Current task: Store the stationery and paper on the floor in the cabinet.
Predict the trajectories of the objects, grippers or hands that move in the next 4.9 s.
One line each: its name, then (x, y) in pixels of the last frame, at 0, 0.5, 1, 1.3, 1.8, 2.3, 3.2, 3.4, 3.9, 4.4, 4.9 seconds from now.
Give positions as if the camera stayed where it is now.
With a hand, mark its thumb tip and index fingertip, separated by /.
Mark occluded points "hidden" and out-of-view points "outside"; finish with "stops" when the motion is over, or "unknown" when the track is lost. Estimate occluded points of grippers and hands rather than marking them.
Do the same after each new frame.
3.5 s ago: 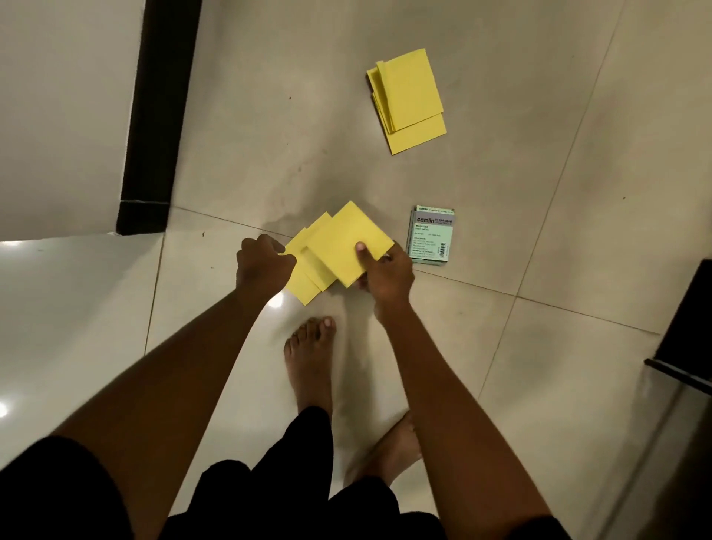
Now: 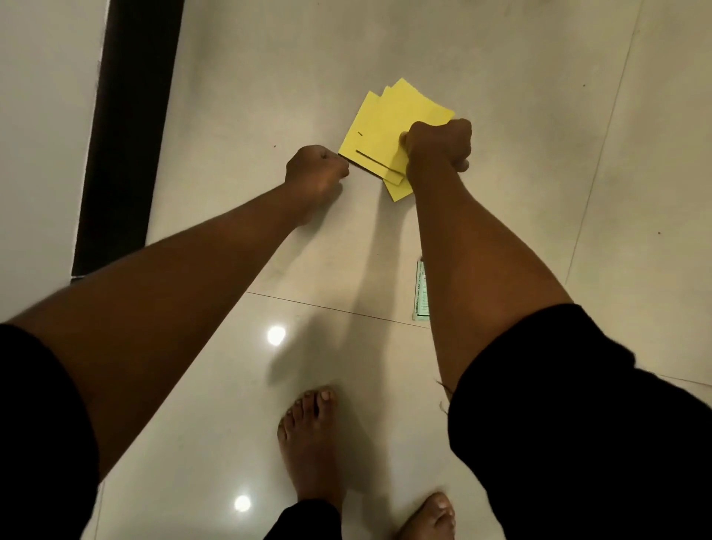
yellow paper sheets: hidden (426, 160) (409, 159) (397, 174) (378, 207) (385, 199) (386, 220) (390, 218) (368, 259) (381, 307) (511, 418)
yellow paper stack: (367, 139) (378, 172) (375, 195) (370, 217) hidden hidden hidden hidden hidden hidden hidden
green Camlin stationery packets: (422, 289) (422, 289) (422, 289) (422, 289) (422, 289) (422, 289) (422, 289) (422, 289) (443, 287) (477, 310) (593, 451)
left hand: (344, 166)/(347, 164) (357, 144)/(352, 129) (392, 165)/(372, 150) (372, 195)/(360, 166) (362, 228)/(355, 180) (351, 212)/(339, 172) (353, 232)/(341, 205) (377, 233)/(366, 201) (353, 257)/(345, 243) (362, 303)/(357, 286) (508, 409)/(503, 378)

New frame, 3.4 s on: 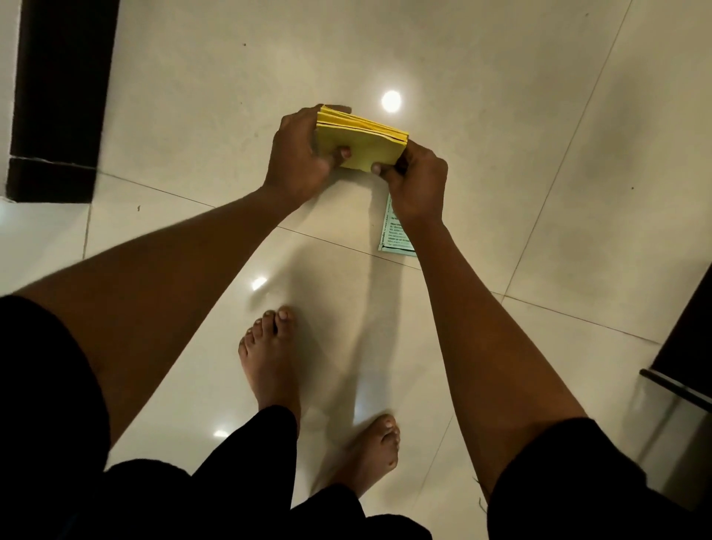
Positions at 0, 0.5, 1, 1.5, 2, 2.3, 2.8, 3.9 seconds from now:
yellow paper sheets: (362, 139) (335, 180) (342, 228) (441, 322) outside outside outside outside
green Camlin stationery packets: (396, 229) (407, 218) (430, 234) (481, 321) (473, 537) outside outside outside
left hand: (346, 152)/(337, 117) (318, 175)/(312, 161) (322, 221)/(320, 206) (437, 309)/(439, 286) outside outside outside outside
right hand: (374, 164)/(383, 148) (390, 229)/(454, 198) (424, 250)/(425, 235) (494, 356)/(506, 334) outside outside outside outside

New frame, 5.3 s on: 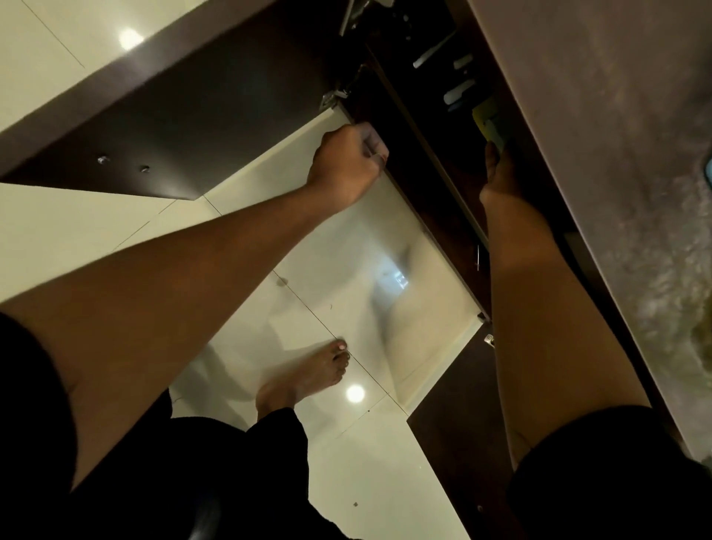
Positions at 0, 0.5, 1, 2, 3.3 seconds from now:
dark brown cabinet door: (189, 111) (189, 111) (189, 111) (348, 176) (452, 125)
dark brown cabinet door: (459, 434) (459, 434) (459, 434) (543, 456) (515, 432)
left hand: (380, 158)/(386, 156) (383, 172)/(390, 168) (385, 224)/(389, 209) (302, 196)/(298, 189) (451, 232)/(459, 164)

